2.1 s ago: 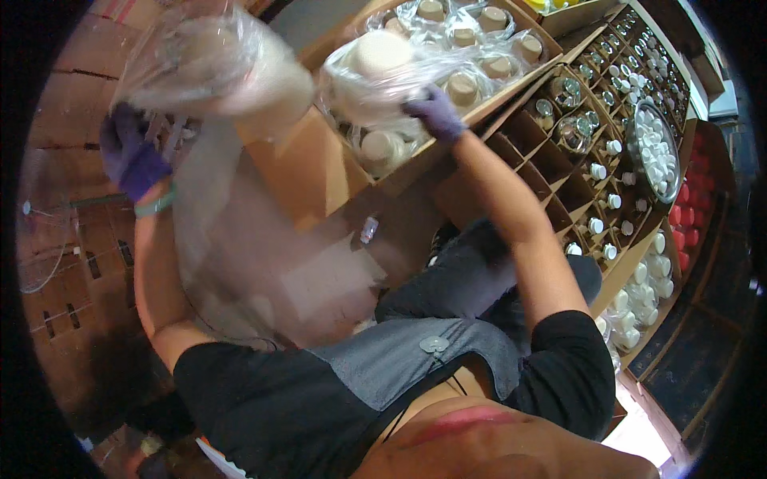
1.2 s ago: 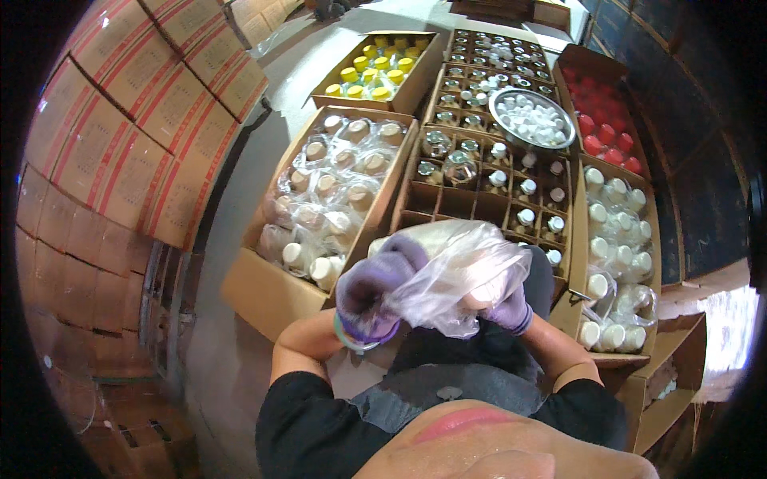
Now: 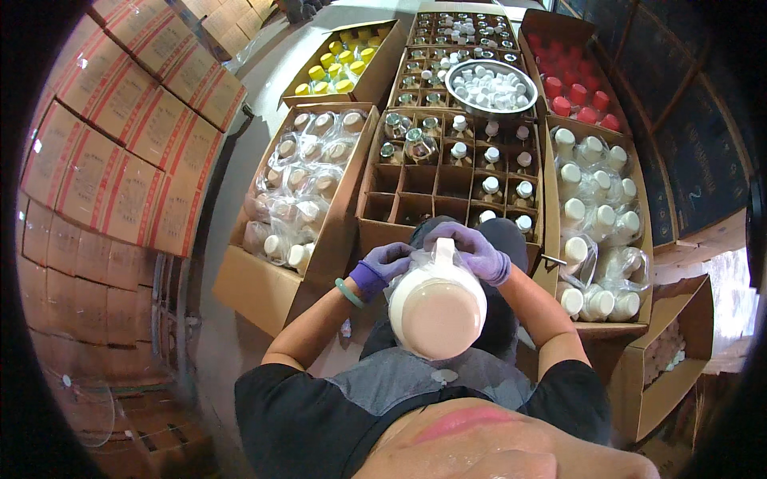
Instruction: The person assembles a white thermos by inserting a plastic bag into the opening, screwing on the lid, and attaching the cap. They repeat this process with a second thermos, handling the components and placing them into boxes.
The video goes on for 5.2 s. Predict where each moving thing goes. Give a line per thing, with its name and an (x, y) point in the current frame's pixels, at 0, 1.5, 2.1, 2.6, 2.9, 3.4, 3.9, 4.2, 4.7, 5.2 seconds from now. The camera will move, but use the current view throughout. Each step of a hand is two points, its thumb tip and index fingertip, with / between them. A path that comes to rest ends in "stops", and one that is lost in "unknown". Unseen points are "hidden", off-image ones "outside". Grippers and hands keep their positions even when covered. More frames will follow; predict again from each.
white thermos shell with handle: (437, 305) (378, 197) (429, 243) (442, 254) (447, 249) (409, 284) (433, 245) (401, 288) (441, 323) (441, 323)
clear plastic bag: (429, 257) (481, 193) (458, 274) stops
beige threaded thermos base: (441, 319) (442, 166) (508, 234) (514, 255) (511, 240) (483, 263) (508, 237) (481, 278) (458, 234) (481, 222)
left hand: (410, 263)/(415, 255) (306, 236)/(297, 217) (339, 261)/(338, 229) (416, 276)/(408, 219) (415, 264)/(412, 218) (386, 248)/(406, 240) (406, 282)/(424, 261) (373, 258)/(399, 248) (435, 230)/(447, 202) (455, 229)/(469, 191)
right hand: (458, 262)/(433, 238) (493, 238)/(490, 228) (501, 257)/(500, 181) (504, 247)/(507, 210) (501, 253)/(505, 186) (494, 327)/(465, 237) (505, 243)/(502, 195) (495, 326)/(479, 244) (465, 286)/(464, 195) (466, 263)/(482, 171)

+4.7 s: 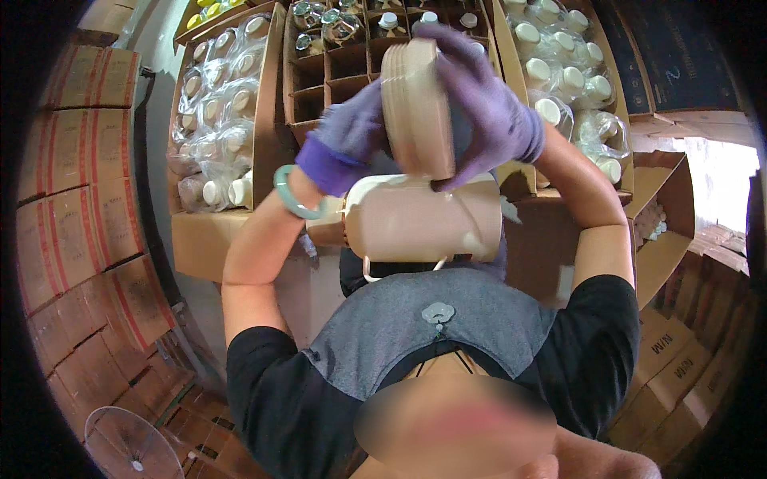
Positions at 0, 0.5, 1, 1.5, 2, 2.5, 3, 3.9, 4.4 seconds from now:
beige threaded thermos base: (419, 110) (445, 87) (426, 78) (438, 66) (437, 60) (452, 55) (472, 52) stops
silvered glass vacuum liner: (388, 30) (388, 30) (388, 30) (388, 30) (388, 30) (388, 30) (382, 28) (368, 22) (379, 24)
small white liner cap: (388, 20) (388, 20) (388, 20) (388, 20) (388, 20) (388, 20) hidden hidden (298, 73)
left hand: (388, 111)/(395, 72) (414, 104)/(425, 51) (407, 96)/(409, 53) (407, 76)/(409, 37) (410, 79)/(416, 42) (344, 28)/(324, 13) (404, 32)/(401, 17) (286, 33)/(297, 36) (290, 63)/(288, 59)
right hand: (443, 173)/(423, 55) (440, 146)/(433, 29) (421, 142)/(445, 15) (444, 129)/(440, 25) (441, 78)/(432, 28) (446, 76)/(449, 35) (458, 67)/(476, 33) (417, 20)/(408, 15) (398, 20)/outside

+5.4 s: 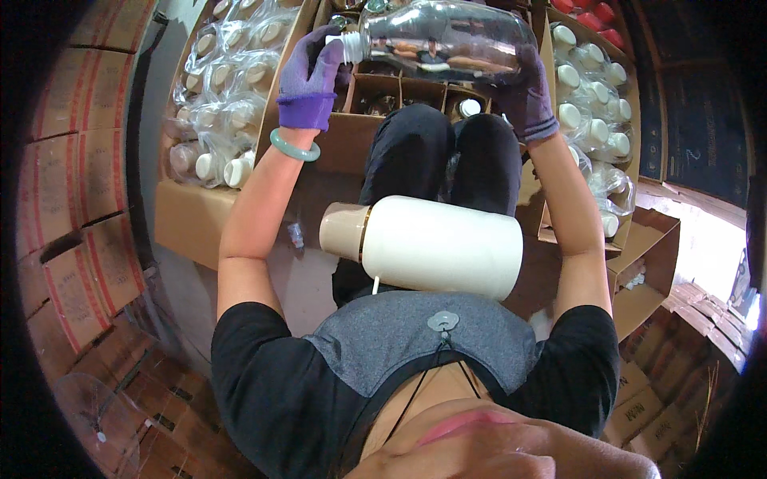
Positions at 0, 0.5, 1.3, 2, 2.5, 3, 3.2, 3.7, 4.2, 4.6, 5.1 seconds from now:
white thermos shell with handle: (431, 245) (431, 245) (450, 208) (442, 207) (446, 206) (449, 208) (452, 211) (394, 203) (383, 181) (378, 175) (399, 178)
beige threaded thermos base: (516, 86) (516, 86) (516, 86) (516, 86) (516, 86) (516, 86) (516, 86) (516, 86) (517, 81) (520, 145) (503, 186)
silvered glass vacuum liner: (446, 42) (495, 101) (534, 205) hidden hidden hidden hidden (460, 216) (419, 187) (431, 164) hidden
small white liner cap: (348, 48) (398, 89) hidden hidden hidden hidden hidden hidden hidden hidden hidden
left hand: (335, 43)/(337, 34) (425, 129)/(417, 55) (363, 240)/(387, 190) (366, 218)/(358, 156) (362, 201)/(365, 154) (362, 196)/(365, 153) (363, 208)/(363, 165) (305, 183)/(331, 171) (313, 182)/(322, 168) (334, 181)/(337, 163) (304, 167)/(323, 160)
right hand: (526, 51)/(489, 42) (578, 141)/(545, 119) (528, 236)/(539, 186) (516, 235)/(516, 205) (514, 226)/(511, 208) (496, 262)/(518, 201) (500, 256)/(516, 206) (516, 168)/(512, 148) (503, 97)/(519, 52) (525, 199)/(533, 77) (507, 231)/(508, 131)

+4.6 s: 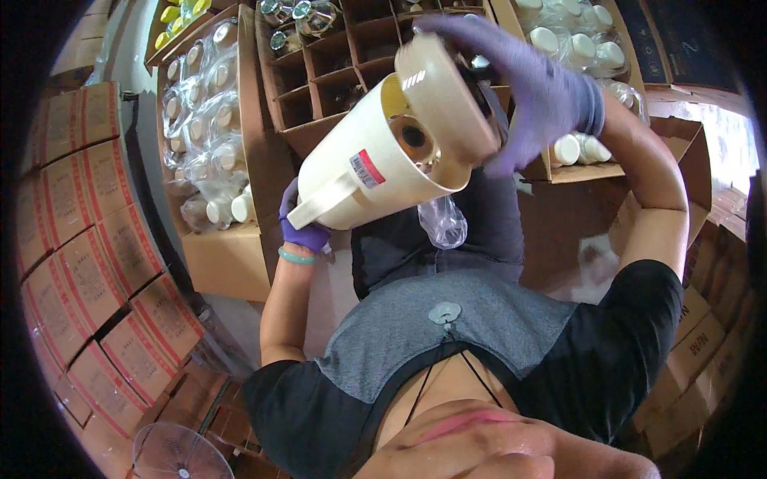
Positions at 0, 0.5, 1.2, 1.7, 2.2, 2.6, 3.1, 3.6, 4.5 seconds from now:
white thermos shell with handle: (366, 168) (372, 174) (380, 156) (392, 145) (393, 143) (404, 151) (406, 163) (388, 167) (442, 167)
beige threaded thermos base: (453, 102) (450, 157) (519, 163) (520, 140) (494, 126) (515, 143) (534, 162) (544, 154) (565, 152)
left hand: (320, 190)/(318, 172) (289, 187)/(304, 175) (230, 178)/(256, 142) (265, 172)/(286, 145) (276, 183)/(284, 147) (270, 190)/(277, 148) (272, 183)/(282, 157) (254, 208)/(246, 161) (342, 253)/(271, 155)
right hand: (491, 157)/(430, 21) (483, 197)/(419, 95) (509, 225)/(520, 86) (547, 170)/(540, 37) (598, 60)/(526, 27) (518, 161)/(502, 64) (536, 203)/(520, 81) (536, 229)/(541, 86) (506, 163)/(510, 89)

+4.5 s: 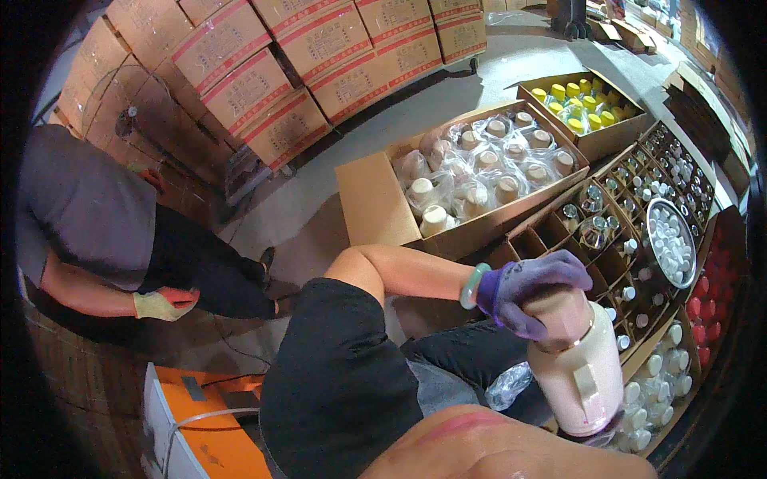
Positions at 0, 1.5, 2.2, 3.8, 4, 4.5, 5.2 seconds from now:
white thermos shell with handle: (575, 365) (563, 368) (557, 359) (537, 365) stops
beige threaded thermos base: (596, 429) (599, 427) (604, 412) (573, 413) (580, 407) (579, 403) (576, 410)
left hand: (542, 331)/(586, 273) (544, 292)/(556, 282) (526, 287)/(537, 280) (508, 304)/(516, 302) (517, 290)/(521, 302) (512, 292)/(516, 302) (513, 300)/(518, 304)
right hand: (571, 403)/(612, 380) (572, 406)/(601, 387) (575, 405)/(599, 386) (574, 409)/(590, 397) (569, 419)/(586, 409) (570, 418)/(581, 406) (556, 434)/(575, 418)

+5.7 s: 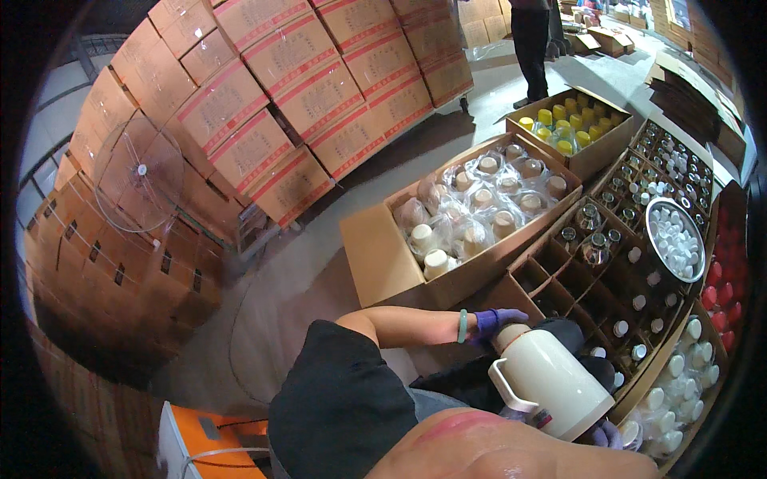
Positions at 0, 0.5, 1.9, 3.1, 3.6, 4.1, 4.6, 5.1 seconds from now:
white thermos shell with handle: (551, 381) (556, 376) (550, 400) (555, 392) (567, 388) (545, 391) (543, 392) (534, 367)
beige threaded thermos base: (593, 417) (590, 412) (595, 446) (586, 444) (596, 445) (578, 442) (574, 442) (577, 419)
left hand: (524, 315)/(526, 330) (524, 313)/(526, 328) (521, 353)/(537, 324) (525, 337)/(537, 307) (511, 326)/(538, 293) (519, 318)/(528, 315) (513, 322)/(523, 314) (491, 321)/(498, 302)
right hand: (581, 440)/(601, 416) (588, 423)/(605, 405) (583, 441)/(604, 426) (566, 452)/(593, 437) (566, 447)/(589, 436) (555, 443)/(578, 434) (557, 440)/(580, 429) (598, 429)/(612, 416)

